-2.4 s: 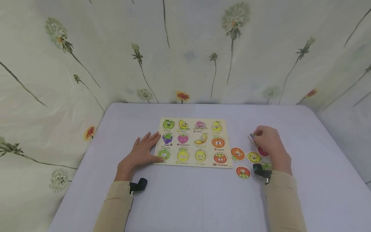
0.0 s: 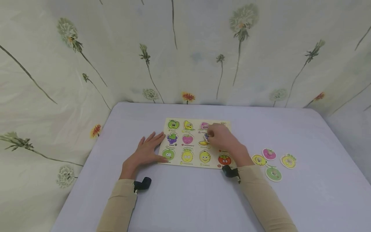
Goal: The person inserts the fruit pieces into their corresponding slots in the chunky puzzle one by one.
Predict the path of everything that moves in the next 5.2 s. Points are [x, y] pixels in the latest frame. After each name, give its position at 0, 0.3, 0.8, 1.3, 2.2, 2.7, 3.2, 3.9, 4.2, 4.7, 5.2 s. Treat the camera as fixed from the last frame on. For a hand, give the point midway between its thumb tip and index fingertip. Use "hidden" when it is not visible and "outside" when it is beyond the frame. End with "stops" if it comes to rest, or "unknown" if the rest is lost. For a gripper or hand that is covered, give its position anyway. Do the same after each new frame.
purple grape puzzle piece: [208, 137] [203, 136] [196, 137] [188, 137] [176, 139] [173, 138] stops
right hand: [215, 137] [210, 137] [204, 137] [197, 137] [186, 138] [182, 137] [179, 137] [178, 137] [178, 137] [179, 137] [186, 135]

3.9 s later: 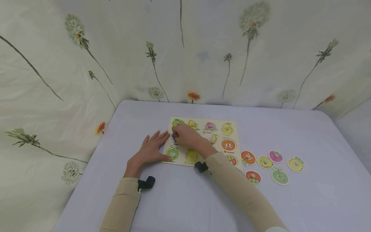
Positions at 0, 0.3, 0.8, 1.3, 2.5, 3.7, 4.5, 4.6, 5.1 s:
right hand: [183, 137] [183, 137] [184, 136] [191, 135] [211, 139] [232, 143] [244, 149] [245, 149] [249, 153]

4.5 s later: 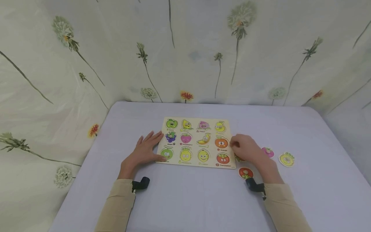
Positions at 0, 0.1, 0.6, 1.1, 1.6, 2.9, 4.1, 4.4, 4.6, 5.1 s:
orange fruit puzzle piece: [239, 157] [239, 157] [239, 157] [241, 154] [240, 154] [240, 153] [232, 149] [231, 148] [231, 147] [228, 146]
right hand: [237, 146] [238, 147] [242, 150] [243, 153] [243, 153] [244, 153] [237, 150] [235, 148] stops

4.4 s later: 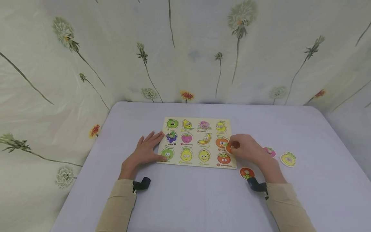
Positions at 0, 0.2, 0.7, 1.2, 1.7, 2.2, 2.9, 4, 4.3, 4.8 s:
orange fruit puzzle piece: [232, 148] [232, 148] [228, 146] [226, 144] [223, 142] stops
right hand: [236, 148] [236, 148] [235, 147] [233, 144] [230, 143] stops

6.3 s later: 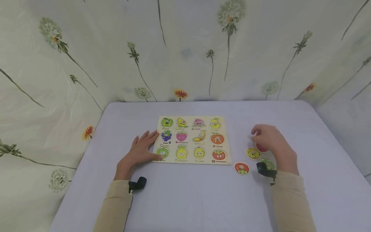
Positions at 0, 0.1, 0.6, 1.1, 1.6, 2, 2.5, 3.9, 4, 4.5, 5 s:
pink strawberry puzzle piece: [262, 148] [262, 148] [262, 148] [263, 147] [262, 147] [262, 146] [262, 146] [248, 143] [248, 143] [244, 140] [239, 137]
right hand: [256, 136] [257, 137] [262, 141] [262, 144] [263, 146] [263, 146] [263, 146] [250, 143] [250, 143] [246, 140] [242, 138]

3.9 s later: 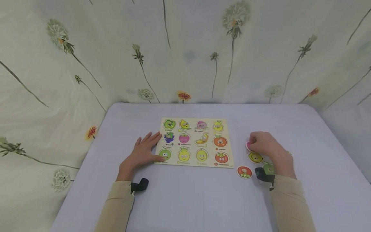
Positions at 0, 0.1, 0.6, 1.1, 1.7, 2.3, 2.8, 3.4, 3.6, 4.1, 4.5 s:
pink strawberry puzzle piece: [251, 146] [251, 146] [247, 143] [242, 140] [237, 138] [230, 138] [227, 138] [222, 137] [220, 137] [217, 136] [214, 136]
right hand: [253, 146] [253, 146] [249, 143] [245, 141] [240, 140] [234, 140] [232, 139] [228, 138] [226, 138] [221, 137] [219, 137]

